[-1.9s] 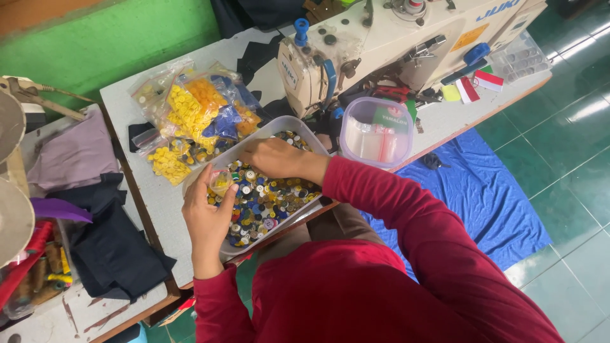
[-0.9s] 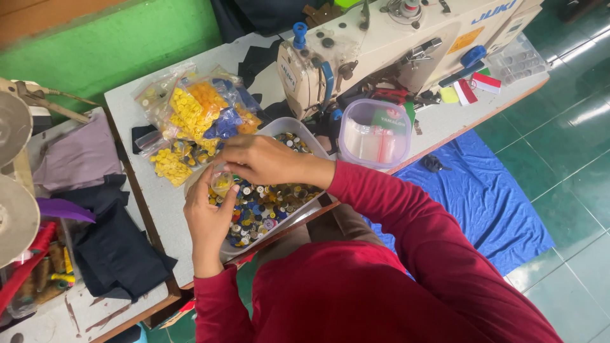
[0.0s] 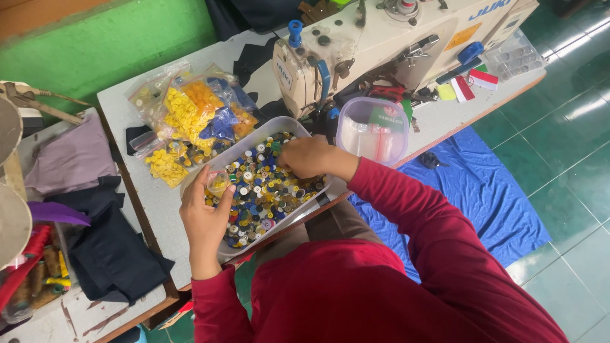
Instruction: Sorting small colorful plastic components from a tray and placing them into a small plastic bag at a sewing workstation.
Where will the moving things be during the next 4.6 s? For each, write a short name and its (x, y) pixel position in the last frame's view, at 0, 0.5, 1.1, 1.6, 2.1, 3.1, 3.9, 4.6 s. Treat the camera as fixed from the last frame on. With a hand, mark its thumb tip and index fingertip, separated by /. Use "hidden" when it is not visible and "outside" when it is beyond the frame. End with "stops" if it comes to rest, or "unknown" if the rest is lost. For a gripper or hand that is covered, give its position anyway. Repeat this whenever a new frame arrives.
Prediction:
right hand: (297, 170)/(297, 170) (290, 169)/(292, 165) (244, 171)/(242, 171) (231, 165)/(220, 169) (272, 157)/(265, 159) (273, 174)/(273, 172) (273, 183)/(271, 181) (217, 180)/(217, 180)

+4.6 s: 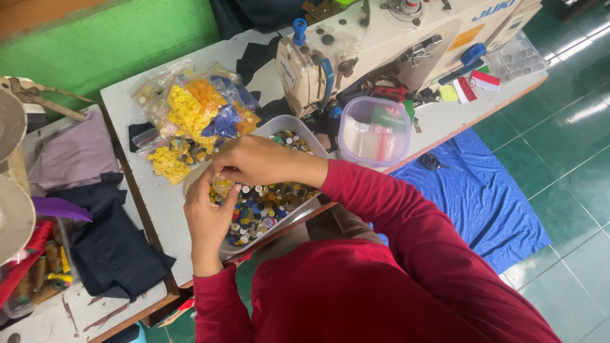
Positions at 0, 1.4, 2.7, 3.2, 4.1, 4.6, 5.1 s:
right hand: (219, 178)/(218, 177) (230, 170)/(230, 170) (260, 167)/(260, 170) (267, 175)/(266, 171) (266, 166)/(263, 163) (245, 158)/(242, 158) (234, 164)/(226, 169)

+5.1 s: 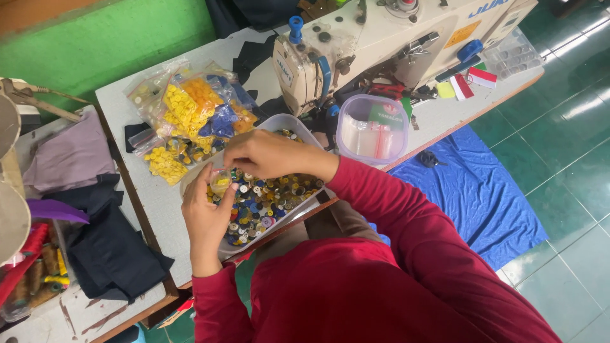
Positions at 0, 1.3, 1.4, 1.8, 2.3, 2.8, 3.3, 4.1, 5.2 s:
right hand: (230, 164)/(222, 169) (268, 181)/(267, 182) (271, 182)/(270, 184) (264, 181)/(256, 188) (268, 181)/(271, 186) (278, 188)/(280, 187) (258, 173)/(256, 174) (266, 179)/(253, 179) (254, 190)/(250, 190)

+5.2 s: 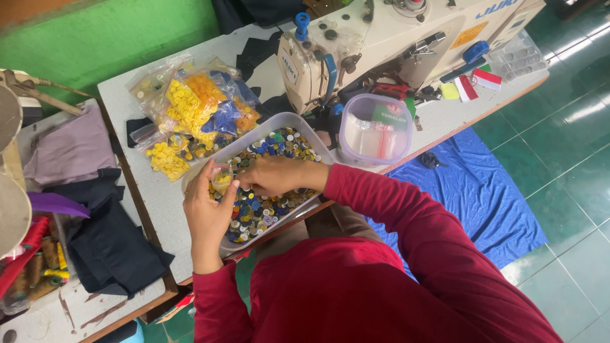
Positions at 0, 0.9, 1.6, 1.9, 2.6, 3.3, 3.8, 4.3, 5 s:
right hand: (255, 188)/(251, 188) (238, 173)/(240, 172) (278, 162)/(274, 161) (281, 163)/(276, 162) (274, 170)/(270, 168) (270, 168)/(273, 164) (257, 160)/(258, 160) (228, 167)/(221, 168) (283, 183)/(275, 187)

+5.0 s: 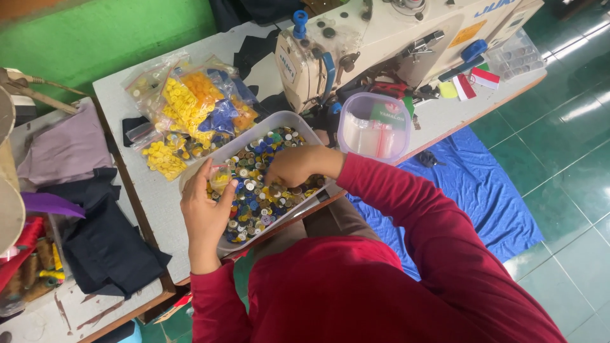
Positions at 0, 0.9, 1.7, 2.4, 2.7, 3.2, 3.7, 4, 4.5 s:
right hand: (280, 182)/(272, 186) (278, 164)/(275, 169) (276, 160)/(270, 162) (278, 162)/(276, 164) (279, 170)/(277, 172) (278, 181)/(281, 177) (271, 184)/(275, 182) (282, 176)/(281, 177) (284, 184)/(285, 181)

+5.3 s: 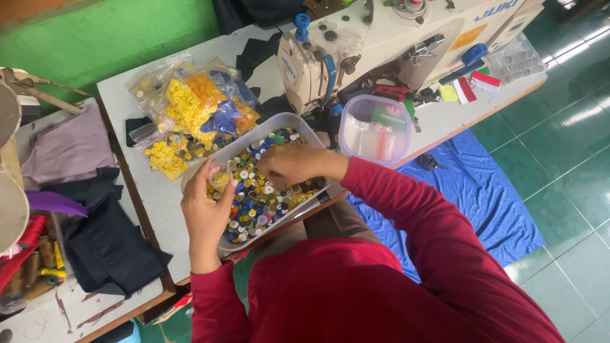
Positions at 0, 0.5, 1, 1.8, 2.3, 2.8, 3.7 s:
right hand: (272, 176)/(273, 178) (234, 157)/(228, 157) (268, 172)/(265, 172) (273, 178)/(269, 182) (278, 176)/(275, 179) (281, 179)/(282, 179) (286, 185)/(286, 183)

